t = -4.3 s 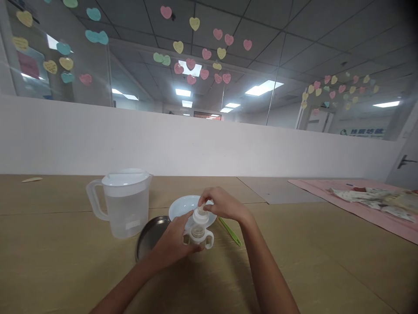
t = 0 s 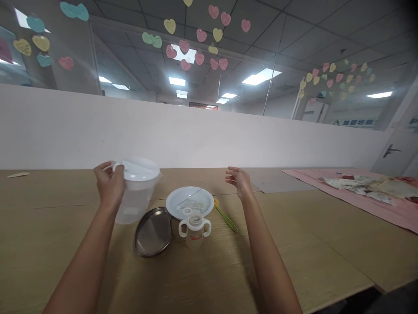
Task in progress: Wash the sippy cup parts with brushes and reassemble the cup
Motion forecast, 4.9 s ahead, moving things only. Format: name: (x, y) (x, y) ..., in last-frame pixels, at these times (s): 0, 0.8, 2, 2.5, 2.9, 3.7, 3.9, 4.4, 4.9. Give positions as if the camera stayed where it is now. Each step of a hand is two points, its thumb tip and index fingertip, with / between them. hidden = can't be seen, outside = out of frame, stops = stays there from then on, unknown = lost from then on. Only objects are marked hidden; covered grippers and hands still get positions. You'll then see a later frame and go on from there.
clear plastic pitcher with white lid: (136, 191) (137, 172) (146, 176) (161, 182) (165, 179) (149, 174) (129, 183) (118, 193) (122, 196)
left hand: (123, 168)/(110, 164) (161, 169)/(157, 152) (146, 163)/(138, 146) (172, 172)/(172, 152) (174, 173)/(176, 151) (139, 155)/(129, 142) (110, 156)/(91, 152) (94, 169)/(76, 165) (101, 169)/(87, 170)

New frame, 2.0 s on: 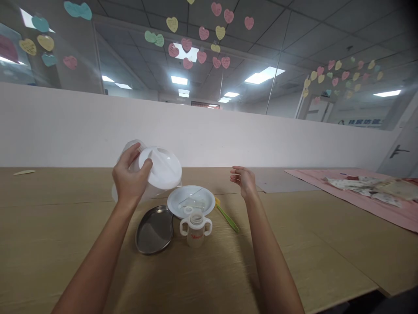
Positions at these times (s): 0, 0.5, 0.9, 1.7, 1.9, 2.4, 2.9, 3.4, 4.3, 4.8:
clear plastic pitcher with white lid: (148, 174) (163, 180) (167, 178) (151, 172) (131, 181) (120, 191) (124, 194) stops
yellow sponge brush with green handle: (226, 215) (226, 215) (226, 215) (226, 215) (226, 215) (226, 215) (226, 215) (222, 209) (223, 199) (224, 192)
left hand: (148, 162)/(140, 144) (174, 171)/(174, 150) (176, 171)/(177, 149) (141, 153)/(131, 141) (113, 154)/(93, 150) (97, 167)/(79, 163) (104, 167)/(90, 168) (182, 180)/(184, 179) (195, 208)/(199, 207) (196, 188)/(199, 188)
right hand: (237, 172)/(235, 168) (237, 173)/(234, 168) (237, 172)/(234, 168) (238, 172)/(236, 168) (238, 172)/(235, 168) (236, 173)/(234, 168) (236, 175)/(233, 171) (227, 205)/(224, 205) unknown

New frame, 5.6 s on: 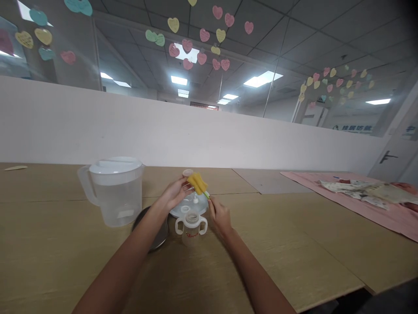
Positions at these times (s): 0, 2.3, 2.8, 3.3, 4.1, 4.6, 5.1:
yellow sponge brush with green handle: (206, 194) hidden hidden (216, 194) (211, 200) (213, 203) (223, 194)
weighted straw with round connector: (191, 181) (145, 223) stops
clear dome cap: (192, 202) (192, 202) (192, 202) (192, 191) (201, 187) (201, 189) (156, 202)
left hand: (190, 177)/(193, 176) (188, 199)/(189, 197) (187, 203)/(185, 200) (192, 197)/(190, 185) (205, 191)/(206, 180) (204, 196)/(208, 182) (156, 208)/(162, 198)

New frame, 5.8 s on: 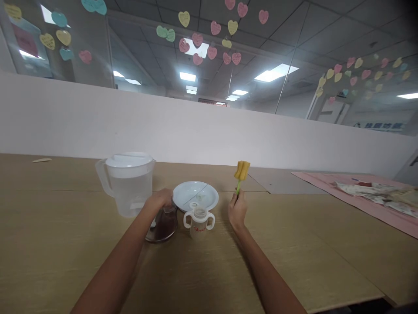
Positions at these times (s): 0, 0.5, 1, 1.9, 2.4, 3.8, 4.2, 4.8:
yellow sponge brush with green handle: (239, 183) (241, 183) (236, 182) (216, 196) (221, 191) (224, 189) (223, 191) (212, 197)
white screw collar ring: (194, 206) (194, 206) (194, 206) (194, 206) (194, 206) (194, 205) (201, 192) (204, 174)
left hand: (170, 210)/(175, 204) (193, 193)/(195, 185) (198, 199)/(202, 198) (202, 174)/(201, 177) (197, 174)/(191, 169) (196, 197)/(193, 202) (202, 193)/(201, 195) (202, 177)/(203, 178)
right hand: (235, 194)/(234, 189) (235, 195)/(234, 190) (232, 195)/(231, 189) (218, 202)/(216, 205) (221, 199)/(220, 203) (225, 197)/(224, 201) (222, 197)/(223, 202) (216, 200)/(218, 206)

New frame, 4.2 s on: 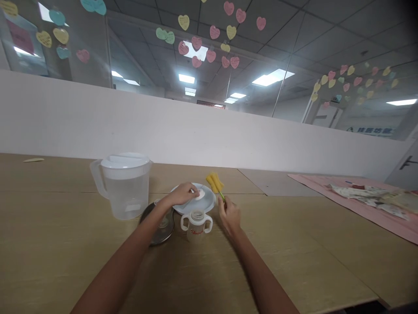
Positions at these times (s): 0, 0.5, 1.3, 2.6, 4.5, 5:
sippy cup body with two white handles: (197, 226) (197, 226) (197, 226) (177, 180) (202, 232) (202, 232)
yellow sponge brush with green handle: (221, 194) (213, 199) (224, 195) (218, 191) (215, 210) (203, 175)
white screw collar ring: (199, 194) (201, 176) (163, 220) stops
thin wire straw brush: (196, 197) (196, 197) (196, 197) (196, 197) hidden (180, 196)
left hand: (199, 195)/(199, 197) (200, 179)/(200, 180) (171, 216)/(171, 209) (191, 184)/(192, 169) (193, 209)/(190, 206) (160, 212)/(156, 217)
right hand: (220, 200)/(220, 204) (213, 203)/(215, 209) (222, 199)/(222, 205) (221, 202)/(216, 193) (225, 203)/(225, 203) (195, 197)/(188, 195)

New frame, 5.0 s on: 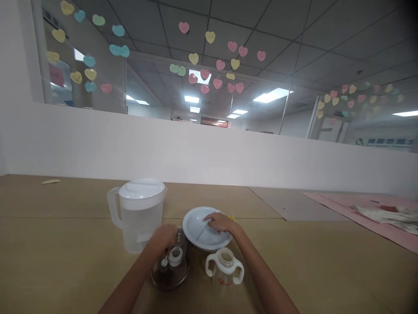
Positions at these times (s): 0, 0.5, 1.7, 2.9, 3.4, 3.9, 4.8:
weighted straw with round connector: (166, 255) hidden (213, 196) (212, 197) (216, 196) (217, 201) (221, 205)
thin wire straw brush: (202, 230) (205, 219) (235, 179) (246, 182) (244, 183) (233, 189) (237, 189)
right hand: (212, 224)/(204, 221) (207, 212)/(206, 212) (235, 182)/(232, 180) (232, 189)/(223, 187) (228, 190)/(221, 190) (245, 179)/(244, 177) (254, 178)/(260, 196)

